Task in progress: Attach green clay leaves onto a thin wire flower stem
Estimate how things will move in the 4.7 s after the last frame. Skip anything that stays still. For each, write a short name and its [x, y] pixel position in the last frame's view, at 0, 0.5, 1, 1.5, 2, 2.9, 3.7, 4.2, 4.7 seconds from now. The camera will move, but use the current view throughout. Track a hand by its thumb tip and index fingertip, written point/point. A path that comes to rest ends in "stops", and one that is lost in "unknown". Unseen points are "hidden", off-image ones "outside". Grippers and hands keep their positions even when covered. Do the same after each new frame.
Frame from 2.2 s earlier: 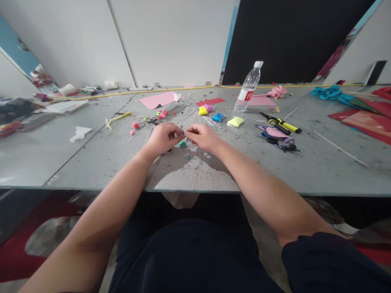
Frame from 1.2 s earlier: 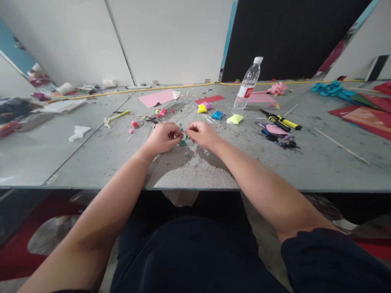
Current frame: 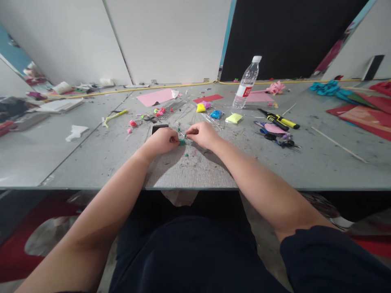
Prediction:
green clay lump: [182, 142] [181, 142] [180, 141] [178, 136] [179, 135] [168, 125] [173, 137] [177, 145] [177, 145]
left hand: [176, 143]/[176, 145] [177, 145]/[176, 146] [178, 146]/[179, 143] [178, 141]/[178, 141] [183, 138]/[178, 139] [174, 126]/[176, 125] [183, 144]/[182, 147] [182, 135]/[179, 141] [180, 134]/[176, 141]

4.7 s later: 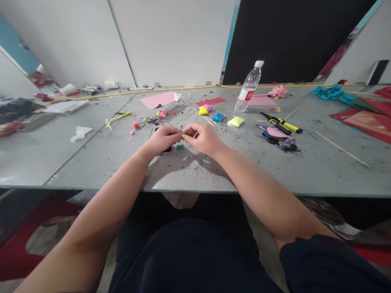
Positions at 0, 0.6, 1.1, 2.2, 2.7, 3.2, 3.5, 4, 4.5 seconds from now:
left hand: [182, 136]/[178, 143] [181, 137]/[177, 143] [180, 138]/[179, 143] [183, 142]/[171, 145] [180, 144]/[172, 147] [183, 136]/[172, 142] [183, 143]/[175, 146] [185, 159]/[189, 157] [188, 155]/[190, 155]
right hand: [182, 137]/[182, 138] [181, 136]/[181, 136] [183, 136]/[182, 138] [180, 142]/[181, 140] [180, 142]/[181, 140] [183, 133]/[181, 131] [185, 124]/[185, 129] [184, 124]/[187, 127] [184, 122]/[185, 123]

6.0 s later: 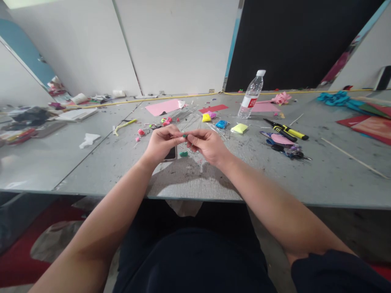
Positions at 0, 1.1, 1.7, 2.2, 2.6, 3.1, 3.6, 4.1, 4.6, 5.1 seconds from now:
green clay lump: [184, 154] [184, 154] [184, 154] [184, 154] [184, 154] [184, 154] [184, 154] [190, 145] [190, 141] [186, 141]
small green clay leaf sprig: [185, 136] [186, 136] [185, 137] [185, 136] [184, 136] [185, 137] [185, 141] [189, 155] [192, 164] hidden
left hand: [187, 141]/[181, 139] [188, 141]/[181, 141] [188, 141]/[182, 141] [187, 141]/[184, 140] [187, 140]/[186, 137] [187, 141]/[187, 138] [186, 146]/[186, 142] [193, 163]/[194, 164] [188, 156]/[187, 153] [187, 145]/[188, 139]
right hand: [185, 137]/[182, 137] [185, 136]/[182, 136] [185, 136]/[182, 137] [184, 138]/[183, 138] [184, 137]/[183, 143] [184, 140]/[186, 144] [187, 154]/[185, 153] [192, 143]/[189, 145] [193, 139]/[190, 141] [189, 142]/[187, 143]

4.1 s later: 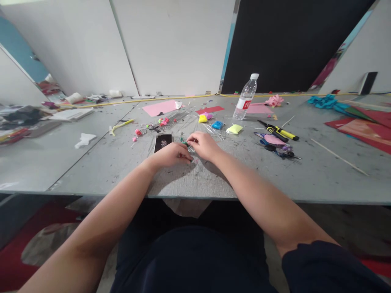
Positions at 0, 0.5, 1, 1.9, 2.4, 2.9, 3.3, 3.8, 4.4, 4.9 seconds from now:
small green clay leaf sprig: [186, 154] [189, 164] hidden hidden hidden hidden hidden hidden hidden hidden
left hand: [189, 163]/[191, 164] [185, 156]/[184, 153] [184, 145]/[185, 139] [181, 148]/[181, 144] [184, 148]/[183, 143] [185, 145]/[182, 141] [185, 145]/[182, 141] [184, 145]/[183, 140] [182, 147]/[183, 144] [185, 155]/[186, 152]
right hand: [189, 143]/[186, 145] [190, 139]/[187, 141] [186, 142]/[184, 143] [187, 146]/[188, 148] [190, 138]/[193, 144] [187, 146]/[186, 148] [186, 144]/[185, 147] [185, 144]/[187, 146] [193, 135]/[198, 142] [187, 143]/[188, 144]

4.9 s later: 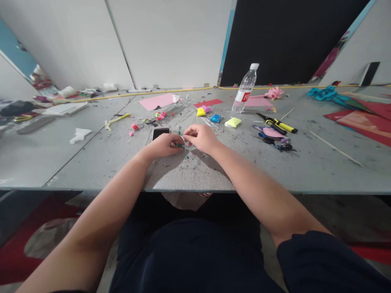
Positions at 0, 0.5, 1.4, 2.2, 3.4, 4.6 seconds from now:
left hand: [182, 149]/[183, 147] [181, 145]/[181, 142] [181, 133]/[178, 136] [183, 141]/[177, 144] [180, 140]/[176, 142] [181, 140]/[175, 143]

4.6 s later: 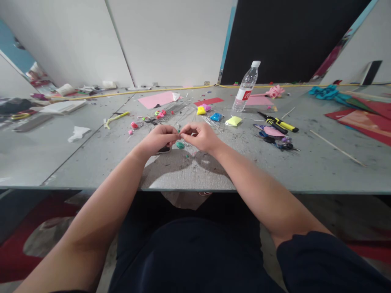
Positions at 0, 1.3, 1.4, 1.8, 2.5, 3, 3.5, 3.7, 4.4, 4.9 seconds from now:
small green clay leaf sprig: hidden [187, 157] [187, 157] [187, 157] hidden hidden hidden hidden [183, 137] [177, 126]
left hand: [180, 138]/[175, 142] [180, 142]/[175, 145] [180, 143]/[176, 146] [179, 144]/[176, 146] [182, 140]/[177, 143] [182, 142]/[178, 145] [184, 156]/[188, 155] [184, 159]/[189, 157] [183, 138]/[182, 137] [178, 129]/[176, 126]
right hand: [181, 136]/[180, 137] [178, 142]/[182, 140] [178, 143]/[182, 140] [178, 144]/[182, 140] [186, 128]/[184, 129] [187, 129]/[187, 131] [187, 128]/[186, 132] [186, 128]/[186, 133] [185, 125]/[188, 129] [178, 127]/[182, 131]

